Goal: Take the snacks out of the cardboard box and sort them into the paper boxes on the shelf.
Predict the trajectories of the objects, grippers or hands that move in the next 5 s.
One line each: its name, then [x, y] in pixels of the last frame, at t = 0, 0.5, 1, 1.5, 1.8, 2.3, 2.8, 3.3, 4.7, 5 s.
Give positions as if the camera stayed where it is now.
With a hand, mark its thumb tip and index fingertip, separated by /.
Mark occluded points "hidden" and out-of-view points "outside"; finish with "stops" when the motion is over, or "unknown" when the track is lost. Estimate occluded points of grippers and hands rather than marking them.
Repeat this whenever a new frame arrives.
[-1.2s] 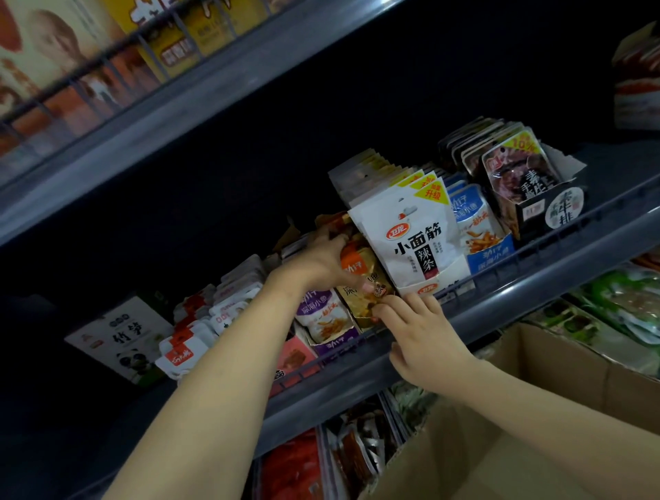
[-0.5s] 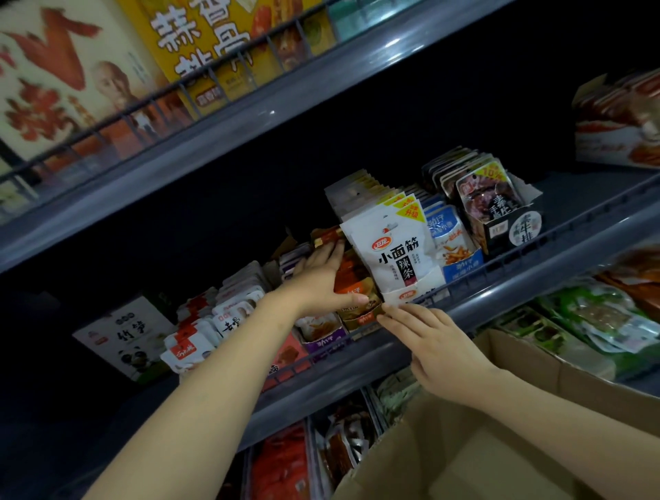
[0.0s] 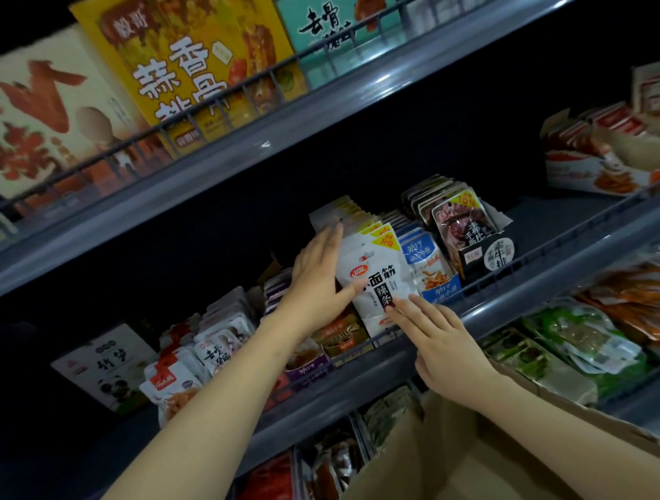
box of white spicy-strip packets: [373, 276] [374, 272] [372, 272] [373, 271] [373, 271] [375, 271] [376, 273] [388, 286] stops
left hand: [367, 276]/[338, 217] [384, 281]/[360, 213] [387, 280]/[360, 239] [385, 278]/[356, 218] [384, 282]/[359, 205] [402, 271]/[361, 196] [405, 270]/[369, 220] [427, 241]/[407, 216] [426, 269]/[405, 218] [430, 268]/[411, 237]
right hand: [421, 361]/[394, 308] [417, 354]/[392, 314] [414, 354]/[391, 315] [413, 350]/[392, 314] [415, 347]/[392, 314] [410, 353]/[391, 314] [414, 347]/[392, 311] [447, 330]/[429, 287] [452, 337]/[437, 288] [451, 337]/[437, 288]

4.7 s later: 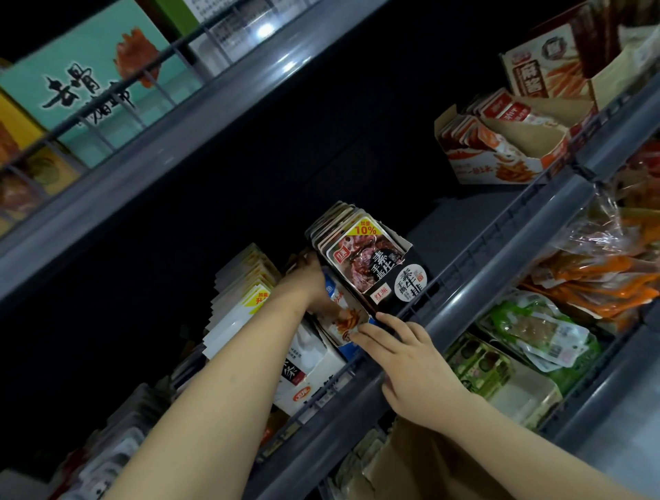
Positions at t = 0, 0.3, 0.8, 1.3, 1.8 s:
left hand: [343, 315]/[315, 258] [345, 313]/[324, 278] [356, 253]/[342, 233] [378, 272]/[336, 214] [380, 269]/[337, 210]
right hand: [383, 391]/[355, 337] [382, 391]/[355, 336] [384, 358]/[363, 301] [397, 339]/[370, 279] [399, 338]/[374, 287]

